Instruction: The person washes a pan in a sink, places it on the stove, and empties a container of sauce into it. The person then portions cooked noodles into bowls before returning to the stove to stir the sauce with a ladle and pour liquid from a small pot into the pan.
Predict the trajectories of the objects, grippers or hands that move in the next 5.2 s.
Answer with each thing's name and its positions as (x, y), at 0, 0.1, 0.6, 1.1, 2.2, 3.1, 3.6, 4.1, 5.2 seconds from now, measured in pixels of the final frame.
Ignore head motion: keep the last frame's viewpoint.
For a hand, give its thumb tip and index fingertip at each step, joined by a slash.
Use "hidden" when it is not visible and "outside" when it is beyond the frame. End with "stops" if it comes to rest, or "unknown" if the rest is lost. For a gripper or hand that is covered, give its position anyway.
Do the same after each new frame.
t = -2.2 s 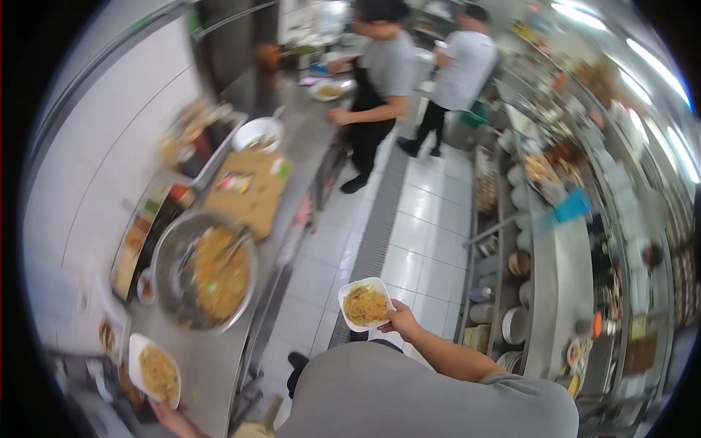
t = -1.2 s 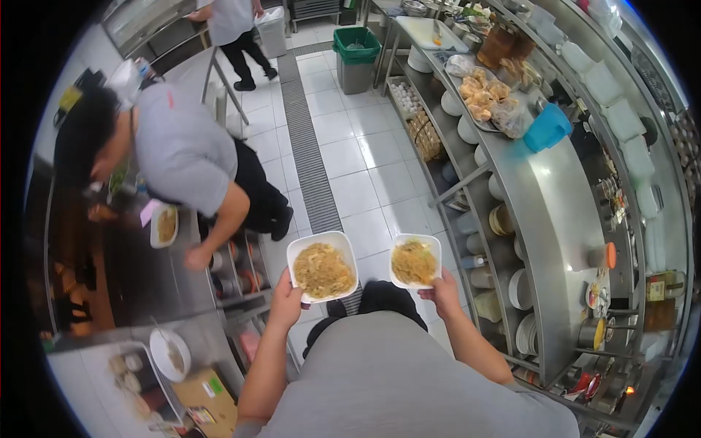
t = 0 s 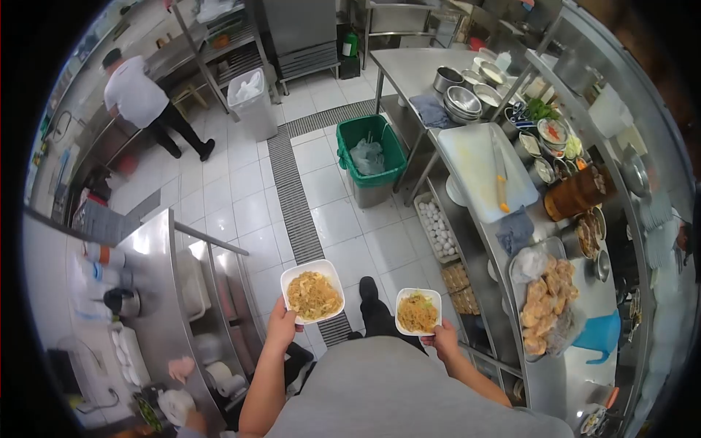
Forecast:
large white square bowl of noodles: (313, 292) (311, 269) (284, 173) (345, 111) hidden hidden hidden hidden hidden
small white square bowl of noodles: (418, 312) (411, 293) (386, 183) (376, 166) (346, 87) (397, 66) (420, 111) hidden hidden
left hand: (293, 309)/(294, 292) (293, 286)/(295, 271) (267, 180)/(270, 171) (330, 108)/(335, 106) (336, 102)/(340, 103) (275, 86)/(273, 91) (334, 28)/(334, 29) (382, 35)/(381, 38) (474, 48)/(473, 49)
right hand: (433, 326)/(429, 314) (427, 307)/(423, 296) (397, 195)/(397, 189) (380, 174)/(383, 173) (343, 86)/(348, 90) (389, 66)/(391, 68) (413, 109)/(414, 109) (409, 81)/(407, 85) (514, 59)/(517, 64)

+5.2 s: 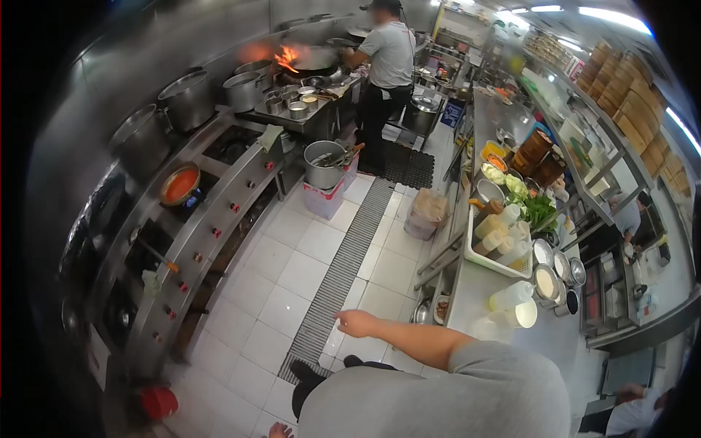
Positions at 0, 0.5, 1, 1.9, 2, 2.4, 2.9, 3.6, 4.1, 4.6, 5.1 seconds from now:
long steel ladle with wooden handle: (152, 251) (152, 251) (148, 244) (239, 74) (247, 77) (261, 72) (253, 72) (276, 79) (362, 131) (466, 164) (495, 181)
left hand: (284, 418)/(282, 417) (190, 285)/(187, 290) (166, 255)/(170, 261) (221, 130)/(221, 135) (224, 140)/(225, 143) (220, 143)/(219, 146) (225, 139)/(224, 143) (236, 146)/(237, 146) (298, 142)/(298, 143) (380, 161)/(381, 162) (442, 169)/(442, 171)
right hand: (340, 326)/(335, 316) (399, 337)/(405, 336) (391, 269)/(394, 265) (246, 98)/(245, 96) (257, 96)/(256, 96) (270, 83)/(270, 80) (262, 77)/(263, 78) (283, 87)/(287, 92) (355, 148)/(360, 153) (448, 179)/(454, 188) (463, 184)/(479, 193)

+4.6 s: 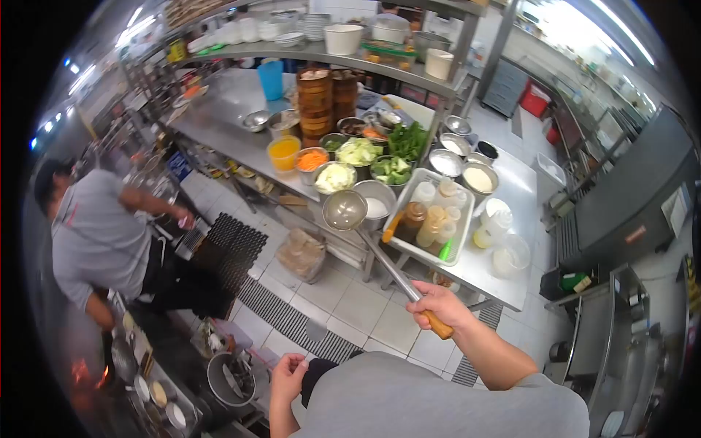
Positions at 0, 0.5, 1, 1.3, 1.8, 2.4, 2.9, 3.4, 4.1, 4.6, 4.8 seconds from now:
long steel ladle with wooden handle: (384, 260) (403, 214) (395, 231) (390, 231) (389, 230) (388, 224) (387, 222) (391, 225) (388, 220) (390, 213) (385, 208)
left hand: (305, 359)/(302, 356) (316, 261)/(315, 260) (361, 214)/(359, 222) (357, 211)/(357, 220) (353, 207)/(352, 215) (360, 213)/(356, 222) (359, 210)/(354, 220) (356, 207)/(353, 215) (347, 203)/(350, 212) (310, 285)/(306, 289) (313, 271)/(311, 274)
right hand: (412, 303)/(403, 284) (410, 273)/(413, 246) (407, 287)/(413, 258) (406, 285)/(412, 256) (404, 284)/(412, 256) (400, 277)/(410, 249) (399, 278)/(411, 249) (407, 276)/(416, 248) (400, 267)/(410, 247) (410, 242)/(413, 233) (414, 222)/(409, 228)

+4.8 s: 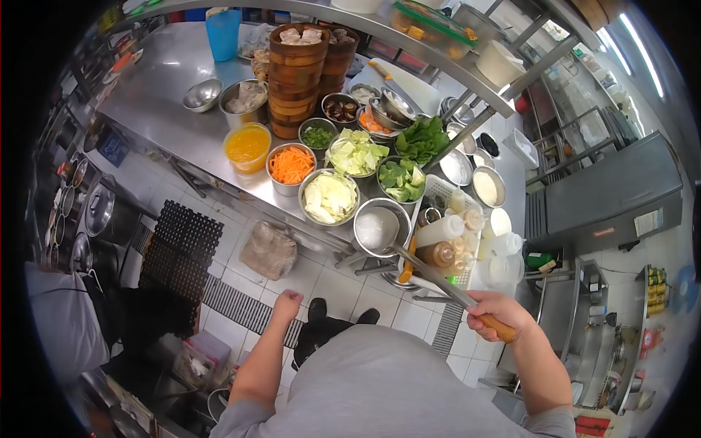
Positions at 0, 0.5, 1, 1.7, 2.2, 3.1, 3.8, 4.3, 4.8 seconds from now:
long steel ladle with wooden handle: (428, 274) (442, 276) (417, 294) outside outside outside outside outside outside
small steel pot of white liquid: (381, 227) (381, 228) (353, 290) outside outside outside outside outside outside
left hand: (301, 293)/(297, 294) (363, 237)/(355, 243) (336, 306)/(337, 310) outside outside outside outside outside outside
right hand: (474, 309)/(457, 300) (471, 344)/(473, 310) (490, 338)/(478, 309) (444, 423)/(416, 430) outside outside outside outside outside

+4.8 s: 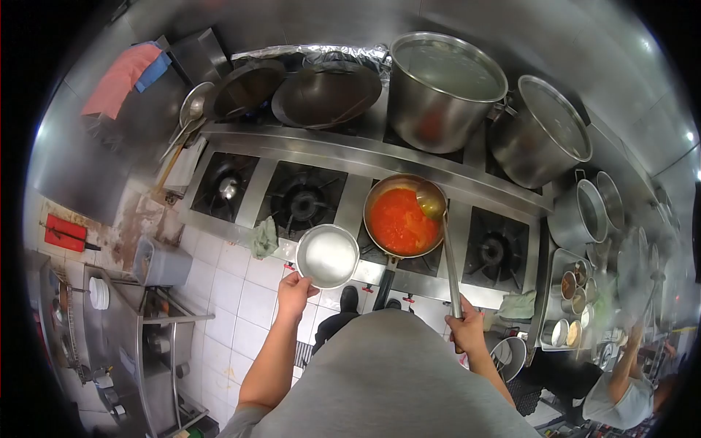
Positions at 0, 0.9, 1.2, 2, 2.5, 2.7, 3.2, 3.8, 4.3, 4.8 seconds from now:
long steel ladle with wooden handle: (450, 261) (444, 256) (423, 267) (450, 252) (451, 258) (449, 255) (424, 268) (439, 259) (453, 258) (454, 256)
right hand: (448, 317)/(456, 292) (448, 312)/(458, 289) (442, 311)/(434, 306) (447, 307)/(454, 284) (450, 314)/(458, 289) (451, 310)/(459, 285) (441, 314)/(437, 308) (440, 315)/(443, 294) (448, 312)/(455, 288) (449, 312)/(457, 288)

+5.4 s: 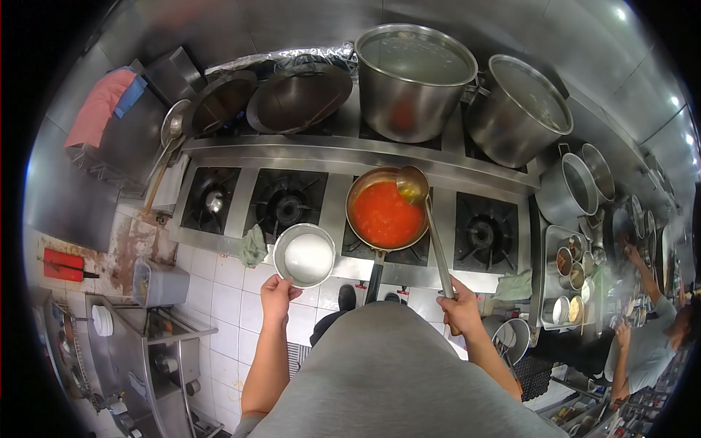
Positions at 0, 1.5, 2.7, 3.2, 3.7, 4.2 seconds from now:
small steel pot of white liquid: (305, 255) (328, 249) (313, 250) (315, 249) (317, 248) (323, 254)
left hand: (289, 274)/(289, 280) (310, 266)/(311, 270) (297, 270)/(300, 272) (298, 268)/(299, 273) (299, 267)/(299, 272) (305, 272)/(305, 277)

